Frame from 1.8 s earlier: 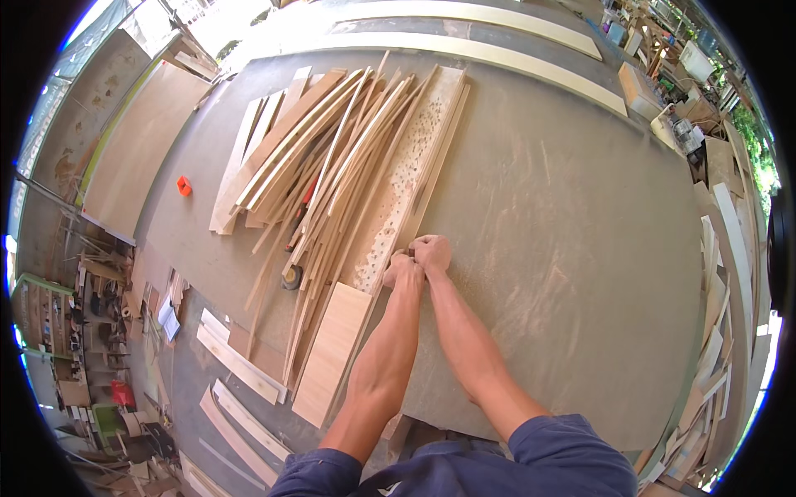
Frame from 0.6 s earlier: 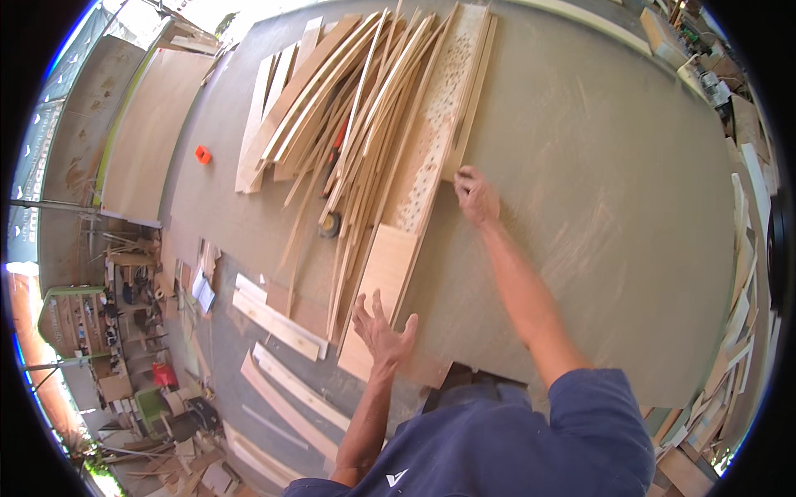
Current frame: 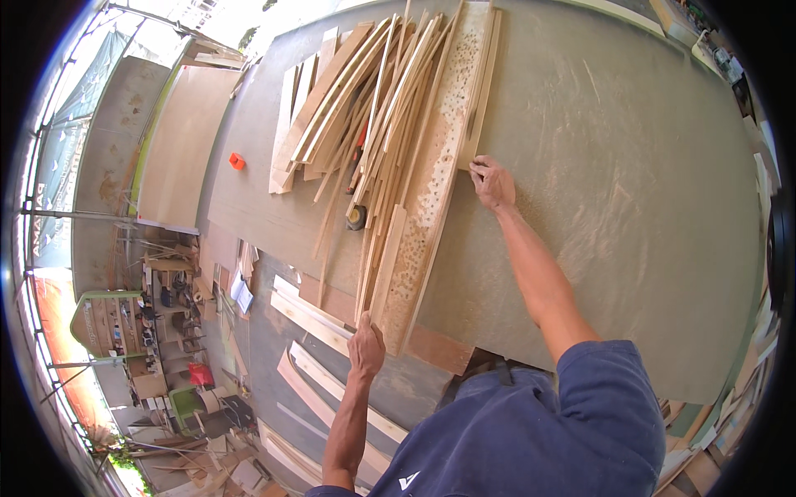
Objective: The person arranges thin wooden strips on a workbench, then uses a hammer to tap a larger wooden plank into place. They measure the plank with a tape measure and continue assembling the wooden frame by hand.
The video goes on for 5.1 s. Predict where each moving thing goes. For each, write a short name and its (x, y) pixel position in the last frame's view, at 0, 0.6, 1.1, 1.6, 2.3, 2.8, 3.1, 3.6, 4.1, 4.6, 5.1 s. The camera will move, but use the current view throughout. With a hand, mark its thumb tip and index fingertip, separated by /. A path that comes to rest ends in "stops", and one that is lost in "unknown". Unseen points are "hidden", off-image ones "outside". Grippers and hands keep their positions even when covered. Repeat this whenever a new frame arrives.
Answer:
short flat plywood board: (388, 265) (441, 223) (449, 201) (453, 188) (455, 174) (454, 168) (456, 150) (469, 98) (340, 183) (278, 305) (277, 351)
thin wooden strip: (485, 87) (485, 86) (487, 83) (490, 75) (489, 70) (493, 64) (494, 60) (494, 60) (492, 53) (526, 45) (526, 45)
thin wooden strip: hidden hidden hidden hidden hidden (486, 58) (486, 58) (486, 58) (486, 58) (485, 22) (493, 23)
left hand: (376, 333)/(366, 312) (410, 297)/(419, 252) (416, 277)/(424, 231) (418, 266)/(425, 220) (421, 251)/(429, 206) (423, 247)/(430, 199) (423, 219)/(431, 176) (437, 142)/(446, 104) (332, 249)/(313, 220) (290, 353)/(267, 337) (300, 389)/(285, 384)
right hand: (472, 172)/(471, 167) (472, 172)/(469, 167) (473, 167)/(471, 164) (474, 159)/(474, 155) (477, 148)/(476, 148) (489, 140)/(490, 135) (527, 125)/(533, 112) (519, 120)/(526, 113) (492, 80)/(514, 75) (486, 73)/(498, 65) (504, 60)/(511, 63)

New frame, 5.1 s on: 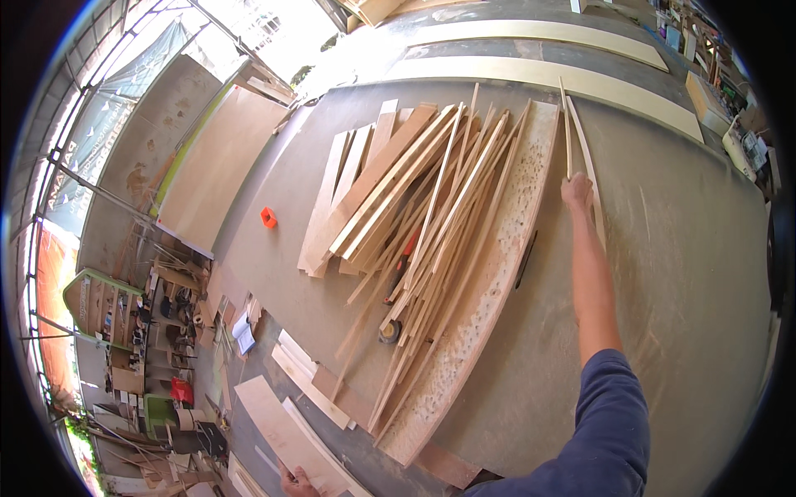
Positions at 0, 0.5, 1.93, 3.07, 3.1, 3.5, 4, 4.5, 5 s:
short flat plywood board: (284, 435) (285, 425) (437, 404) (474, 378) (474, 378) (471, 377) (474, 370) (478, 363) (482, 352)
thin wooden strip: (591, 168) (591, 168) (458, 412) (454, 419) (453, 420) (449, 430) (455, 422) (457, 418) (460, 413)
left hand: (299, 471)/(284, 462) (296, 461)/(280, 449) (408, 449)/(403, 432) (444, 415)/(448, 383) (444, 414)/(449, 382) (445, 406)/(454, 372) (454, 391)/(461, 360) (455, 389)/(465, 353) (464, 371)/(473, 339)
right hand: (565, 177)/(571, 181) (558, 194)/(576, 188) (412, 474)/(416, 482) (451, 412)/(460, 395) (449, 414)/(460, 396) (403, 486)/(427, 448) (394, 489)/(418, 455) (402, 483)/(421, 453) (404, 479)/(421, 450)

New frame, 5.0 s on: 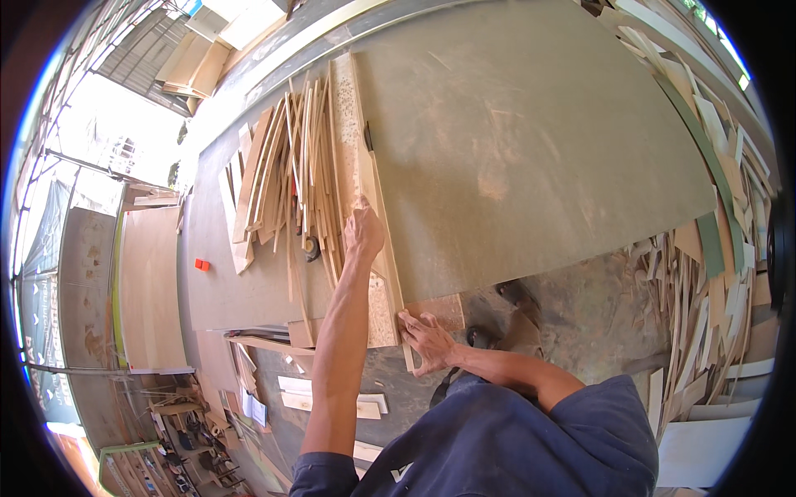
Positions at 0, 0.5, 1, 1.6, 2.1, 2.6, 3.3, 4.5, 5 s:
short flat plywood board: (368, 199) (364, 196) (366, 188) (366, 184) (365, 181) (367, 181) (368, 173) stops
thin wooden strip: (391, 255) (388, 251) (389, 240) (387, 229) (385, 216) (381, 197) (376, 162) (374, 145) (368, 126)
left hand: (366, 219)/(357, 196) (358, 216)/(350, 188) (359, 211)/(352, 183) (360, 206)/(353, 179) (361, 206)/(354, 178) (364, 204)/(354, 176) (369, 202)/(358, 178) stops
right hand: (417, 372)/(406, 331) (416, 367)/(403, 325) (414, 356)/(401, 312) (414, 343)/(400, 299) (410, 334)/(401, 291) (407, 312)/(396, 269) (402, 265)/(390, 226) (400, 235)/(389, 227) (392, 205)/(384, 200)

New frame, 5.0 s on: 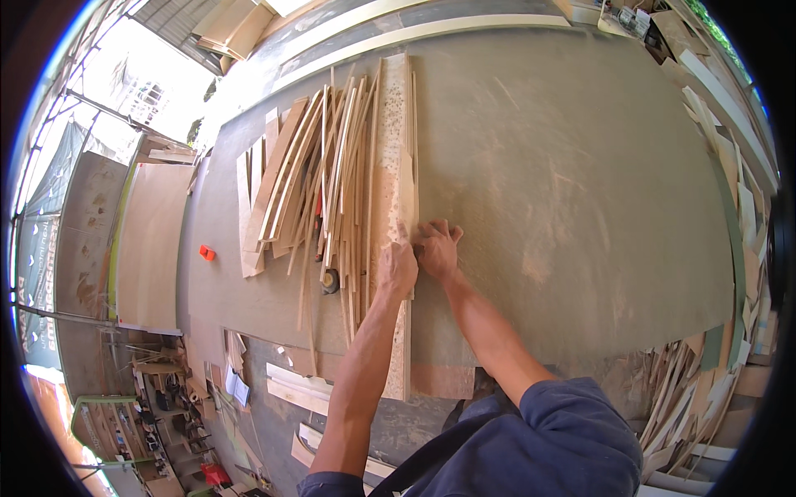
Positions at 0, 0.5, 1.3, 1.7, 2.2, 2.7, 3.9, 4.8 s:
short flat plywood board: (407, 211) (408, 212) (406, 213) (404, 268) (408, 265) (411, 256) (416, 237) (417, 282)
thin wooden strip: (415, 155) (414, 145) (414, 135) (414, 134) (415, 128) (414, 130) (414, 129) (413, 106)
thin wooden strip: hidden hidden hidden hidden hidden hidden (409, 130) (408, 106)
left hand: (403, 254)/(395, 223) (402, 251)/(394, 222) (401, 258)/(393, 227) (394, 325)/(389, 282) (406, 330)/(397, 289) (416, 333)/(402, 292) (431, 310)/(411, 266) (425, 353)/(408, 329)
right hand: (424, 251)/(416, 244) (421, 236)/(419, 232) (420, 216)/(419, 216) (420, 217)/(419, 217) (421, 216)/(421, 217) (433, 124)/(422, 120) (425, 117)/(414, 116) (411, 96)/(413, 87)

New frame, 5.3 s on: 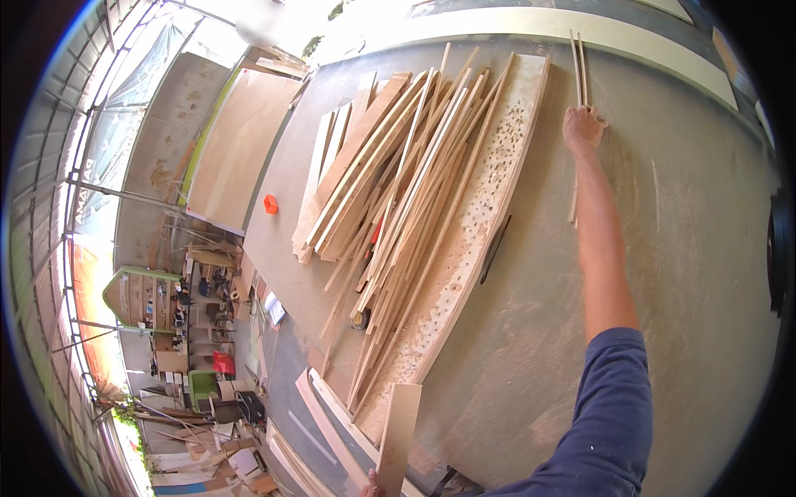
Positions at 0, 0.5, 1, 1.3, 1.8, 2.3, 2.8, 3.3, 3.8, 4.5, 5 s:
short flat plywood board: (398, 437) (404, 449) (372, 467) (365, 477) (345, 494) (333, 447) (519, 495) hidden hidden hidden hidden
thin wooden strip: (586, 124) (620, 161) (618, 169) (605, 189) (629, 165) hidden hidden hidden hidden hidden hidden
thin wooden strip: (577, 122) (610, 158) (607, 166) (402, 197) stops
left hand: (392, 484)/(384, 466) (389, 496)/(380, 481) outside/(363, 492) outside outside (340, 482)/(333, 470) outside/(490, 492) (413, 477)/(417, 466) (351, 418)/(352, 410) (398, 392)/(390, 369) (381, 389)/(367, 372)
right hand: (568, 114)/(578, 114) (628, 165)/(640, 162) (601, 208)/(606, 208) (478, 204)/(461, 215) (625, 247)/(634, 240) (694, 480)/(699, 471) outside unknown

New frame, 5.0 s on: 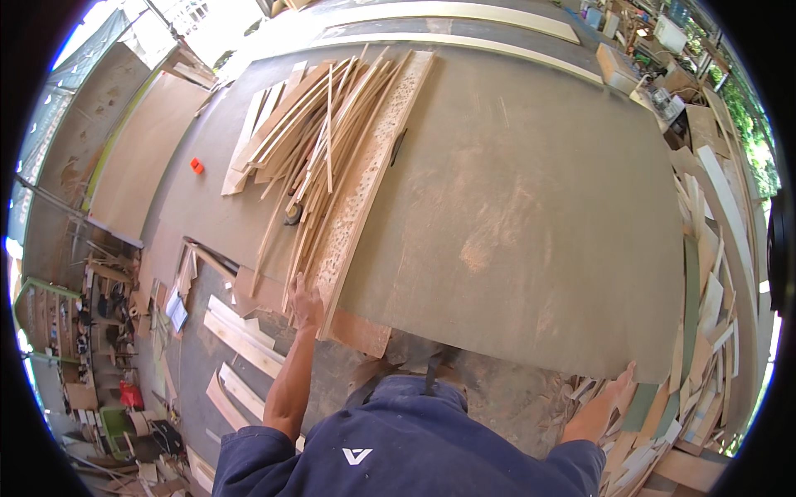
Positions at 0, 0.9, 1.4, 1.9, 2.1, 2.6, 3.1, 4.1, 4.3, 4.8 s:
thin wooden strip: (328, 127) (328, 127) (348, 124) (334, 113) (349, 114) hidden hidden hidden hidden hidden
bundle of thin wooden strips: (333, 147) (333, 147) (333, 147) (331, 150) (346, 152) (310, 154) (273, 158) (267, 153) stops
claw hammer with orange handle: (307, 149) (307, 149) (307, 149) (307, 149) (307, 149) (307, 149) (307, 149) (269, 122) (324, 171) (446, 350)
left hand: (314, 289)/(299, 273) (250, 303)/(249, 298) (227, 245)/(229, 242) (222, 236)/(216, 232) (226, 232)/(221, 227) (221, 233)/(218, 230) (214, 231)/(218, 229) (231, 230)/(223, 225) (224, 228)/(218, 223) (251, 219)/(256, 200)
right hand: (637, 361)/(628, 362) (527, 242)/(532, 238) (349, 137)/(382, 137) (335, 126)/(378, 127) (349, 126)/(386, 123) (306, 131)/(334, 118) (274, 142)/(287, 124) (263, 144)/(270, 133) (300, 197)/(309, 202) (403, 351)/(413, 358)

